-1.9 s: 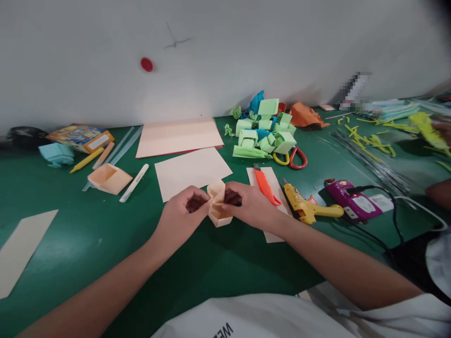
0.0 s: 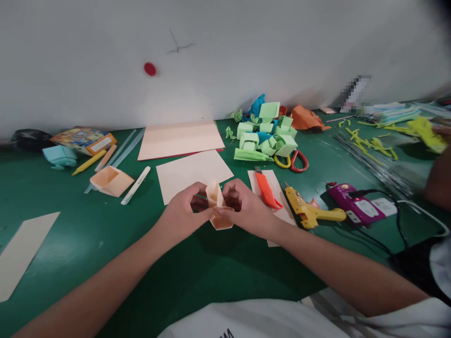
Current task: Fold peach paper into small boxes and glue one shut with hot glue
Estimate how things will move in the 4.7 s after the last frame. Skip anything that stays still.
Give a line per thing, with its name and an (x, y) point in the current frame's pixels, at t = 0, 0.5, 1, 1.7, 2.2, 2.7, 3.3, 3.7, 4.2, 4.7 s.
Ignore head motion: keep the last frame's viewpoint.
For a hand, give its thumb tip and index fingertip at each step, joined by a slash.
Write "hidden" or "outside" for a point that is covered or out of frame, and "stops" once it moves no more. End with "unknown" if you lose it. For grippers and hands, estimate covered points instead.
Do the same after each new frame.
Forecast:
left hand: (218, 208)/(214, 197) (210, 201)/(204, 210) (214, 194)/(209, 197) (221, 197)/(222, 201) (221, 192)/(215, 190) (223, 196)/(224, 195) (223, 195)/(214, 202) (220, 205)/(219, 204) (220, 203)/(212, 205) (209, 201)/(207, 201)
right hand: (217, 212)/(225, 196) (222, 206)/(227, 196) (221, 197)/(228, 198) (224, 201)/(231, 200) (227, 199)/(234, 196) (226, 199)/(227, 195) (226, 196)/(237, 200) (226, 204)/(232, 208) (224, 204)/(229, 202) (223, 205)/(221, 208)

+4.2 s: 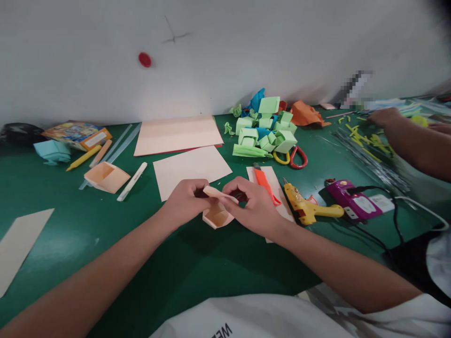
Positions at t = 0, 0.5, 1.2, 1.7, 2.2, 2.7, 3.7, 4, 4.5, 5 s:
small peach paper box: (218, 210) (210, 204) (214, 215) (214, 216) (215, 217) (216, 221) (217, 219) (215, 220) (213, 226) (216, 221)
left hand: (217, 200)/(209, 202) (207, 197)/(205, 198) (211, 206)/(204, 213) (209, 208)/(210, 208) (208, 208)/(203, 216) (207, 213)/(206, 218) (220, 206)/(211, 214) (210, 213)/(212, 211) (206, 218)/(204, 223) (211, 211)/(207, 216)
right hand: (222, 201)/(227, 198) (221, 202)/(218, 205) (222, 208)/(224, 202) (225, 209)/(231, 211) (222, 210)/(230, 211) (227, 214)/(224, 215) (225, 208)/(231, 211) (225, 213)/(228, 214) (224, 216)/(227, 217) (226, 213)/(229, 212)

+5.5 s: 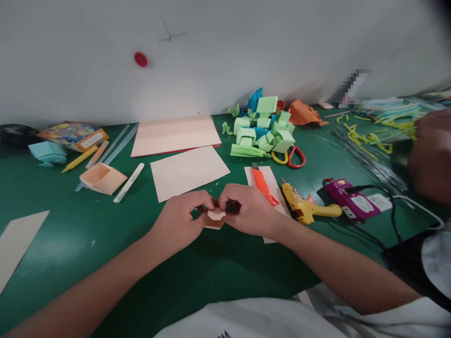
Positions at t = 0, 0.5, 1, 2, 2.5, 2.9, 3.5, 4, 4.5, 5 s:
small peach paper box: (215, 219) (211, 224) (213, 224) (214, 229) (214, 229) (216, 230) (217, 231) (217, 233) (212, 203) (210, 211)
left hand: (207, 210)/(214, 214) (200, 216)/(213, 223) (212, 213)/(216, 217) (207, 216)/(204, 229) (200, 221)/(207, 228) (204, 219)/(207, 228) (203, 221)/(204, 231) (212, 226)/(207, 229) (200, 200)/(217, 194) (204, 202)/(214, 204)
right hand: (227, 212)/(226, 213) (219, 221)/(221, 219) (218, 216)/(219, 209) (220, 218)/(219, 217) (220, 221)/(221, 219) (222, 221)/(220, 221) (224, 224)/(224, 227) (222, 225)/(222, 228) (213, 208)/(217, 186) (209, 213)/(212, 194)

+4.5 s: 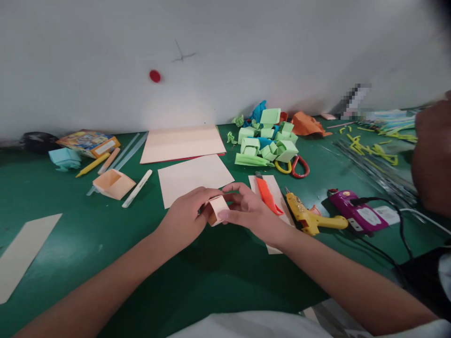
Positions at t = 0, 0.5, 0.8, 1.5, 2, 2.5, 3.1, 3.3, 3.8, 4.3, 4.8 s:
small peach paper box: (217, 210) (215, 219) (215, 222) (213, 222) (216, 223) (222, 213) (222, 222) (224, 229) (218, 226) (214, 219) (214, 224)
left hand: (205, 207)/(222, 201) (209, 209)/(218, 211) (209, 213)/(218, 214) (203, 217)/(206, 221) (206, 219)/(206, 224) (210, 231)/(212, 198) (208, 227)/(216, 214) (208, 227)/(213, 230) (208, 224)/(210, 227) (205, 225)/(207, 224) (207, 227)/(210, 202)
right hand: (219, 215)/(223, 194) (214, 220)/(217, 201) (214, 227)/(214, 204) (213, 231)/(211, 205) (217, 229)/(213, 206) (227, 198)/(219, 217) (224, 200)/(219, 225) (223, 204)/(223, 230) (217, 213)/(224, 235) (218, 211)/(231, 231) (227, 225)/(222, 228)

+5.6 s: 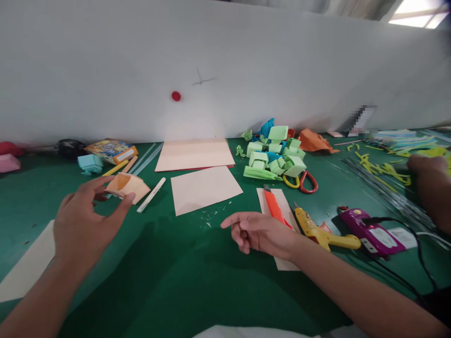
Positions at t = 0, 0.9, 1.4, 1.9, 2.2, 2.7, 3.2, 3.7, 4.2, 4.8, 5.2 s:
small peach paper box: (120, 185) (113, 184) (107, 195) (101, 207) stops
peach paper sheet: (206, 188) (206, 188) (206, 188) (206, 188) (206, 188) (209, 192) (212, 213) (214, 213) (212, 224) (210, 221) (209, 218)
left hand: (131, 191)/(115, 175) (115, 190)/(109, 187) unknown
right hand: (240, 225)/(225, 228) (236, 235)/(224, 238) (233, 238)/(223, 241) (231, 245)/(221, 247) (230, 249)/(221, 250) (229, 252)/(219, 253) (230, 261)/(219, 257) (235, 272)/(220, 272) (235, 258)/(211, 245) (229, 256)/(212, 230) (224, 253)/(210, 228)

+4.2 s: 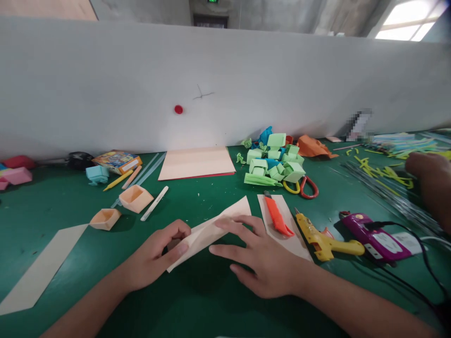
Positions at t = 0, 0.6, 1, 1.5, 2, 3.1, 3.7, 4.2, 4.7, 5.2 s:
peach paper sheet: (214, 231) (212, 228) (211, 226) stops
left hand: (188, 242)/(191, 242) (197, 264)/(208, 251) (200, 264)/(214, 252) (200, 260)/(218, 245) (198, 258)/(216, 243) (187, 246)/(207, 232) (186, 253)/(208, 237) (203, 263)/(210, 230) (205, 268)/(210, 230) (206, 269)/(209, 230)
right hand: (238, 266)/(213, 252) (232, 264)/(215, 238) (226, 261)/(212, 236) (224, 258)/(210, 238) (224, 257)/(209, 233) (228, 248)/(217, 229) (226, 249)/(215, 228) stops

